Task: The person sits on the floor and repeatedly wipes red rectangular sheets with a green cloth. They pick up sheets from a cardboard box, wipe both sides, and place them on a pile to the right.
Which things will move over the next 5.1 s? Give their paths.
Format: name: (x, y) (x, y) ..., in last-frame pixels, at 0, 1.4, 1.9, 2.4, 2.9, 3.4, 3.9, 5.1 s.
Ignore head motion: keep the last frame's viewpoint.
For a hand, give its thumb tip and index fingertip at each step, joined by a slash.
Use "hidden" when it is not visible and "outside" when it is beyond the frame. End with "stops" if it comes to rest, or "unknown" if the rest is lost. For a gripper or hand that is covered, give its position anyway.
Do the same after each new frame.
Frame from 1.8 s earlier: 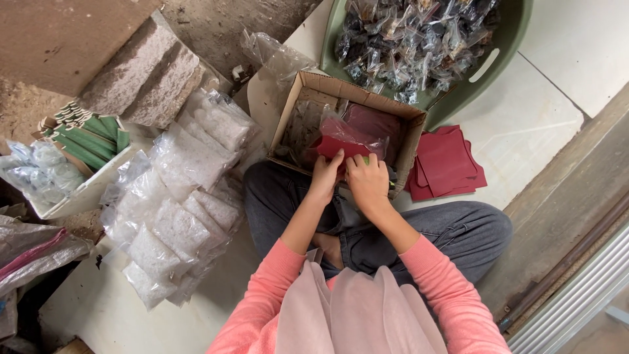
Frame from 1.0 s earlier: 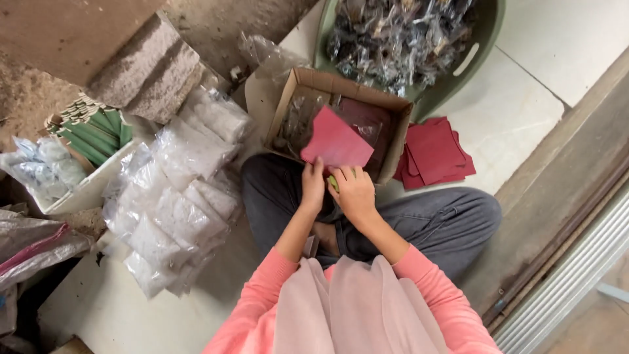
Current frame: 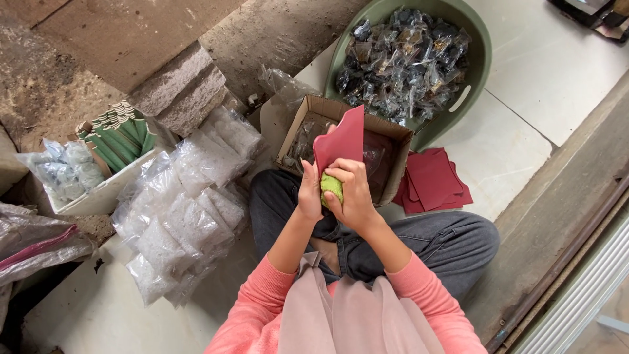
green cloth with black trim: (331, 187) (318, 172) (324, 164) (332, 196) (356, 162) (379, 154) (365, 187) (353, 160)
red sheet with curved edges: (340, 145) (347, 191) (348, 188) (338, 164) (341, 179) (348, 189) (330, 168) (340, 187)
left hand: (311, 157)/(323, 127) (295, 164)/(332, 166) (298, 158)/(342, 165) (307, 141)/(329, 153) (318, 149)/(343, 153) (321, 161)/(343, 165) (299, 143)/(320, 143) (319, 153)/(338, 159)
right hand: (326, 194)/(327, 167) (318, 163)/(315, 158) (326, 152)/(328, 143) (319, 201)/(330, 190) (350, 155)/(361, 150) (371, 142)/(381, 139) (353, 184)/(357, 182) (341, 158)/(347, 151)

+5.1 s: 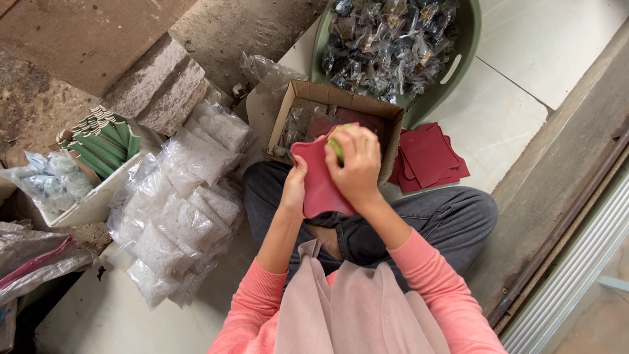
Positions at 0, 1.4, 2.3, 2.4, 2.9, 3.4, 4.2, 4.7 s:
green cloth with black trim: (340, 146) (319, 166) (313, 186) (317, 192) (364, 190) (378, 164) (340, 144) (318, 175)
red sheet with curved edges: (328, 174) (342, 175) (330, 159) (319, 160) (310, 166) (325, 175) (337, 185) (338, 168)
left hand: (303, 141)/(325, 146) (303, 157)/(328, 163) (292, 145)/(319, 148) (278, 141)/(311, 142) (266, 146)/(278, 123) (277, 153)/(320, 130) (288, 157)/(326, 173) (281, 150)/(315, 153)
right hand: (328, 144)/(333, 137) (312, 160)/(314, 153) (300, 196)/(302, 177) (293, 215)/(301, 186) (349, 192)/(351, 177) (359, 170)/(362, 152) (332, 137)/(335, 120) (301, 186)/(302, 170)

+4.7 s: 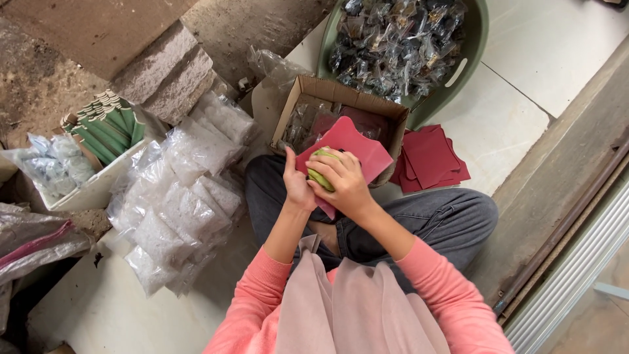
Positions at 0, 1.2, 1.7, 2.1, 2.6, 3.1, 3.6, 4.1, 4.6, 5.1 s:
green cloth with black trim: (322, 169) (315, 172) (391, 144) (361, 180) (343, 166) (366, 147) (359, 151) (368, 160) stops
red sheet with curved edges: (343, 162) (352, 169) (343, 176) (347, 164) (347, 158) (334, 172) (328, 168) stops
left hand: (287, 143)/(321, 147) (296, 148)/(326, 157) (298, 141)/(331, 159) (303, 148)/(329, 152) (299, 150)/(332, 144) (286, 153)/(325, 149) (273, 152)/(310, 155) (268, 151)/(302, 160) (267, 149)/(301, 157) (270, 149)/(305, 167)
right hand: (305, 179)/(306, 164) (300, 173)/(305, 155) (389, 140)/(397, 128) (387, 164)/(371, 150) (332, 180)/(328, 165) (352, 156)/(353, 141) (349, 160)/(344, 149) (359, 171)/(352, 165) (362, 172)/(357, 166) (361, 167)/(354, 161)

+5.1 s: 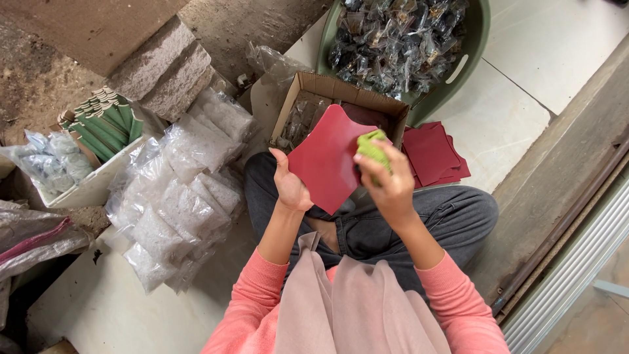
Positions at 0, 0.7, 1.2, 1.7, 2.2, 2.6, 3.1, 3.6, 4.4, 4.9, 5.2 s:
green cloth with black trim: (372, 150) (325, 149) (330, 145) (310, 187) (371, 151) (328, 190) (384, 176) (398, 170) (344, 122) (433, 179) (472, 168)
red sheet with curved edges: (332, 158) (348, 158) (354, 159) (345, 155) (332, 166) (338, 143) (338, 146) (337, 149) (336, 160) (379, 139) (437, 127)
left hand: (271, 143)/(306, 161) (280, 137)/(319, 153) (287, 134)/(326, 144) (292, 142)/(314, 162) (290, 149)/(320, 152) (291, 129)/(315, 119) (318, 140)/(319, 118) (292, 121)/(330, 115) (299, 143)/(332, 129) (348, 110)/(377, 113) (429, 111)/(422, 106)
right hand: (363, 161)/(356, 155) (317, 165)/(307, 159) (321, 159)/(312, 149) (305, 199)/(302, 179) (363, 154)/(378, 136) (319, 203)/(321, 185) (367, 173)/(381, 157) (381, 164)/(392, 147) (334, 117)/(345, 113) (438, 154)/(430, 136) (484, 144)/(474, 138)

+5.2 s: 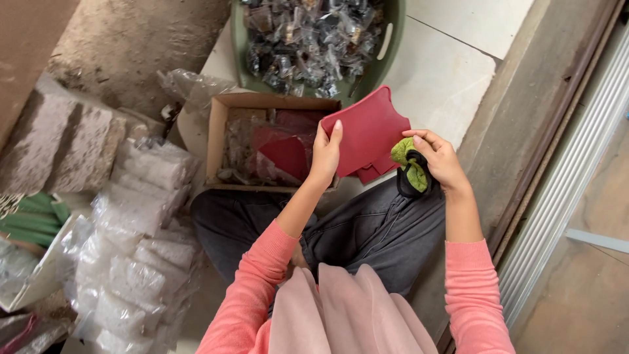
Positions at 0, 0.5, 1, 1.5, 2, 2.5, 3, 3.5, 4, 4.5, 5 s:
green cloth with black trim: (411, 165) (420, 156) (422, 140) (307, 185) (304, 177) (311, 175) (300, 179) (324, 194) (322, 234) (316, 240) (277, 235)
red sheet with curved edges: (364, 131) (383, 140) stops
red sheet with curved edges: (285, 155) (285, 155) (285, 155) (285, 155) (282, 145) (280, 151) (263, 151) (255, 158) (267, 175) (253, 183) (285, 172)
left hand: (345, 122)/(341, 113) (369, 137)/(351, 128) (345, 153)/(353, 145) (286, 145)/(294, 140) (289, 140)/(294, 132) (279, 146)/(287, 136) (277, 150)/(282, 130) (248, 183)/(252, 186) (217, 246)/(232, 241) (195, 210)/(228, 180) (236, 187)/(272, 170)
right hand: (417, 137)/(406, 131) (416, 134)/(414, 136) (434, 114)/(429, 111) (288, 163)/(292, 160) (290, 150)/(307, 138) (296, 150)/(300, 142) (285, 163)/(288, 136) (322, 166)/(311, 150) (312, 198)/(305, 191) (305, 206)/(294, 185) (278, 242)/(301, 213)

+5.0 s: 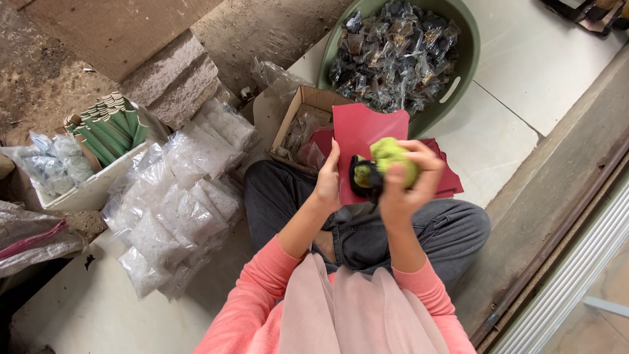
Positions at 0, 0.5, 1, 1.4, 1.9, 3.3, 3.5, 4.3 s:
green cloth with black trim: (384, 165) (341, 160) (327, 164) (336, 141) (329, 167) (350, 151) (343, 141) (370, 113)
red sheet with curved edges: (367, 148) (367, 157) (346, 142) (365, 161) (342, 139) (345, 144) (345, 150) (336, 143)
left hand: (335, 139)/(366, 136) (325, 136)/(350, 145) (291, 139)/(328, 132) (306, 144)/(343, 136) (308, 132)/(337, 123) (320, 152)/(338, 141) (313, 150)/(336, 140) (309, 132)/(334, 115)
right hand: (391, 165)/(406, 156) (328, 163)/(326, 153) (315, 167)/(315, 154) (321, 146)/(320, 134) (315, 172)/(318, 157) (333, 152)/(342, 138) (327, 145)/(332, 131) (360, 110)/(367, 94)

